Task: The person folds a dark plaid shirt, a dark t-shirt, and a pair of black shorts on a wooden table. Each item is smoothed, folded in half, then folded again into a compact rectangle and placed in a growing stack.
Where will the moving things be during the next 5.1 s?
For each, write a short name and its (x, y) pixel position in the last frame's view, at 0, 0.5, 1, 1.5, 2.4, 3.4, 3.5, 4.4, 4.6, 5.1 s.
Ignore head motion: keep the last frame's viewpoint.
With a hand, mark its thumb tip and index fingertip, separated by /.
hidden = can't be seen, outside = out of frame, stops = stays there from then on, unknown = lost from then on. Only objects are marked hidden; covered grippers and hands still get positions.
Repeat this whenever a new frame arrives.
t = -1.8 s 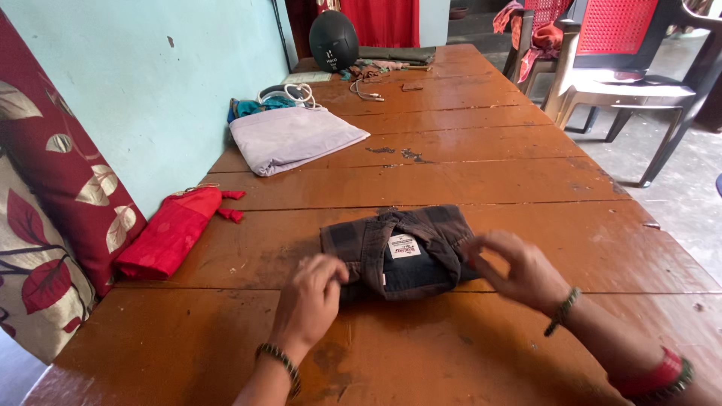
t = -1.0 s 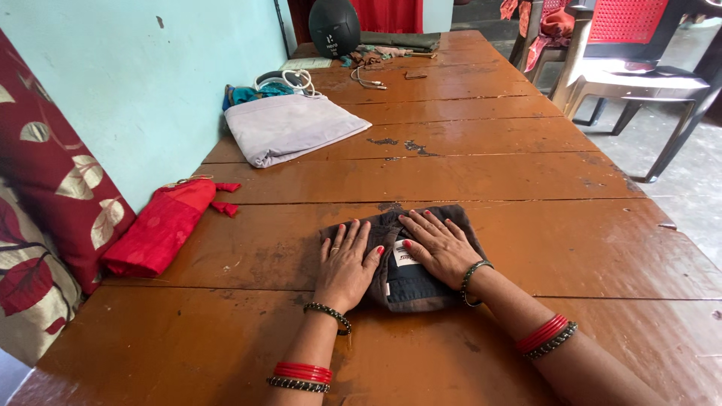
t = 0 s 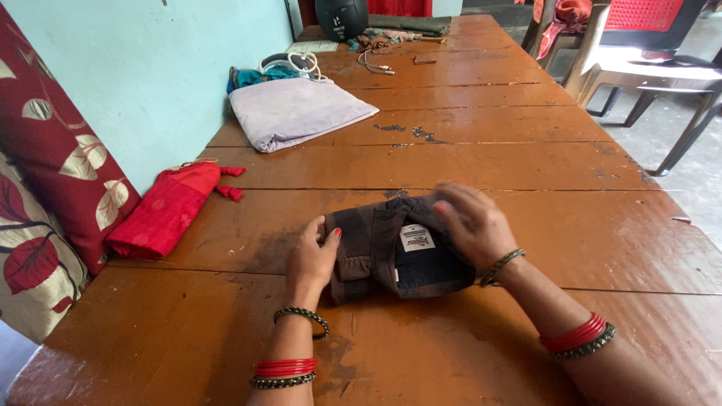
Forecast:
left hand: (337, 232)/(319, 219) (339, 243)/(318, 227) (373, 230)/(369, 214) (414, 269)/(400, 221) (415, 275)/(405, 232) (384, 235)/(368, 245) (387, 240)/(372, 250) (379, 240)/(371, 230) (382, 236)/(372, 210) (403, 250)/(375, 218)
right hand: (441, 209)/(440, 193) (375, 308)/(365, 272) (434, 224)/(426, 220) (427, 263)/(413, 224) (429, 244)/(428, 236) (411, 274)/(402, 253) (412, 275)/(404, 254) (413, 276)/(407, 242) (436, 230)/(429, 214) (449, 230)/(450, 205)

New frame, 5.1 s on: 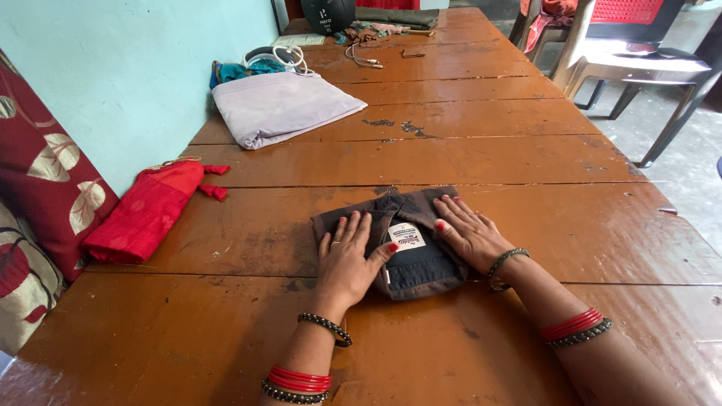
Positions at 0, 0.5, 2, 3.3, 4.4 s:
dark brown plaid shirt: (399, 242) (398, 245) (220, 210) (209, 203) hidden
left hand: (395, 247)/(365, 215) (335, 239)/(296, 220) (198, 237)/(166, 239) (264, 229)/(260, 197) (518, 277)/(514, 254)
right hand: (441, 226)/(442, 200) (453, 218)/(471, 204) (447, 224)/(452, 208) (448, 225)/(453, 209) (620, 268)/(604, 250)

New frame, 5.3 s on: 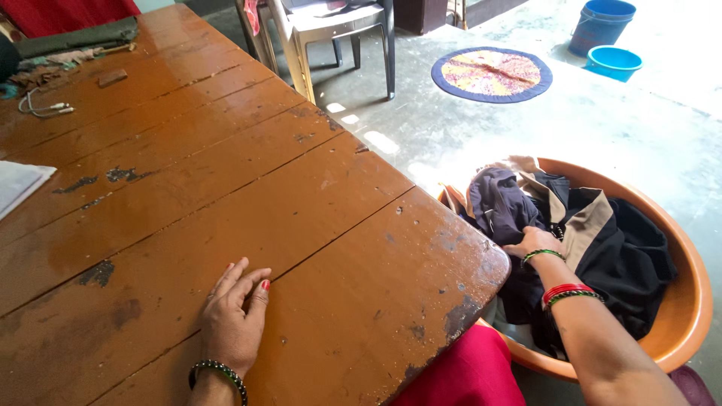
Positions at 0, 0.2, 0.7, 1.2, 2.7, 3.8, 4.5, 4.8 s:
dark t-shirt with striped cuffs: (504, 214) (514, 222) hidden (214, 312) (240, 312) (209, 286) (230, 272) (258, 270)
left hand: (264, 285)/(267, 276) (261, 285)/(265, 276) (273, 296)/(220, 249) outside/(22, 383) outside outside (141, 336)/(108, 331) (148, 326)/(117, 301)
right hand: (501, 248)/(525, 235) (533, 181)/(544, 189) (42, 148)/outside (325, 241)/(314, 214) (377, 234)/(374, 222) (435, 232)/(430, 228) (343, 227)/(332, 195) (377, 237)/(371, 202)

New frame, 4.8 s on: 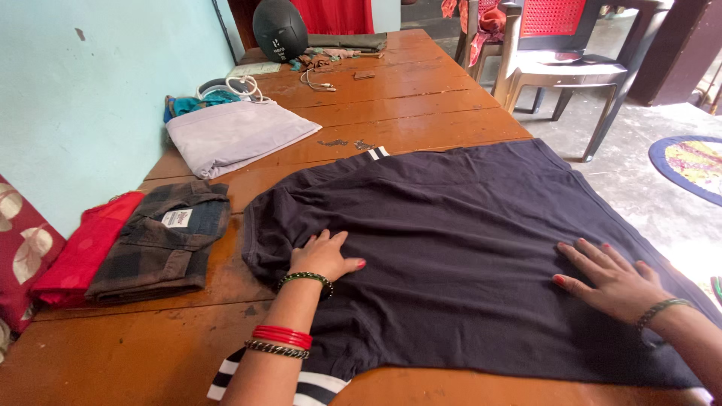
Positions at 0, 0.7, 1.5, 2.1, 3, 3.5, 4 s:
dark t-shirt with striped cuffs: (451, 259) (421, 240) (411, 226) (416, 225) (422, 237) (418, 258) (411, 255)
left hand: (362, 260)/(343, 233) (327, 168)/(316, 160) (301, 165)/(288, 148) (327, 280)/(305, 239) (237, 357)/(241, 305) (237, 275)/(244, 284) (238, 243)/(231, 250)
right hand: (561, 284)/(564, 248) (463, 161)/(462, 146) (446, 169)/(443, 147) (469, 264)/(459, 233) (624, 291)/(618, 280) (490, 257)/(489, 246) (404, 249)/(396, 230)

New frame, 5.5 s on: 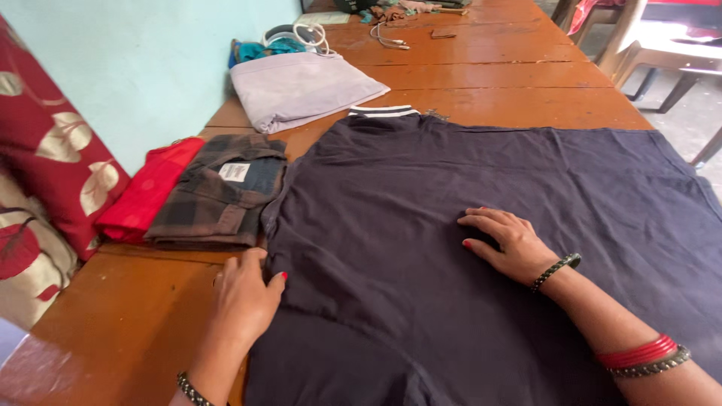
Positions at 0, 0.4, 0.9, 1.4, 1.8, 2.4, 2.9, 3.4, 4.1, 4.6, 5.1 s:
dark t-shirt with striped cuffs: (463, 248) (460, 255) (469, 256) (475, 250) (477, 254) (469, 259) (504, 265) (479, 253) (497, 262) (501, 262) (493, 254)
left hand: (280, 271)/(258, 247) (265, 294)/(248, 289) (407, 233)/(405, 204) (419, 206)/(402, 182) (404, 200)/(385, 175) (337, 239)/(320, 208) (443, 331)/(433, 276) (317, 295)/(302, 259) outside/(431, 352) outside/(372, 340) (285, 341)/(286, 325)
right hand: (468, 245)/(462, 220) (469, 247)/(462, 223) (441, 260)/(430, 228) (601, 206)/(617, 191) (560, 215)/(577, 191) (670, 279)/(684, 248) (520, 353)/(520, 298) outside outside/(536, 371) outside/(621, 364) outside

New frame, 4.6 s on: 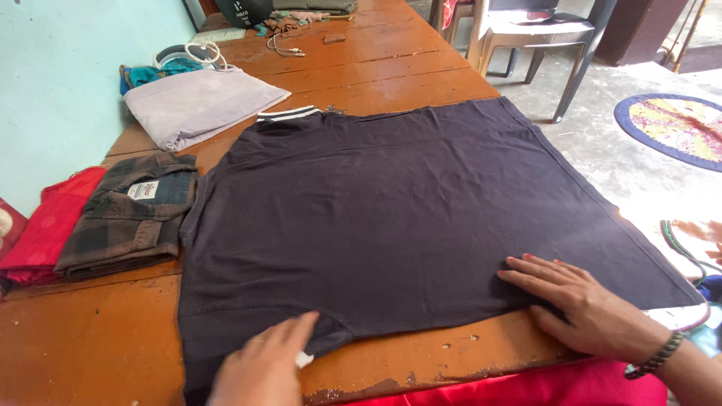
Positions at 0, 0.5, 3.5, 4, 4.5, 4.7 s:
dark t-shirt with striped cuffs: (400, 214) (395, 210) (398, 222) (391, 221) (370, 225) (368, 227)
left hand: (287, 368)/(308, 305) (228, 327)/(228, 315) (190, 340)/(175, 343) (247, 315)/(247, 315) (249, 321)/(251, 310) (256, 318)/(258, 297)
right hand: (537, 310)/(502, 271) (626, 291)/(584, 246) unknown

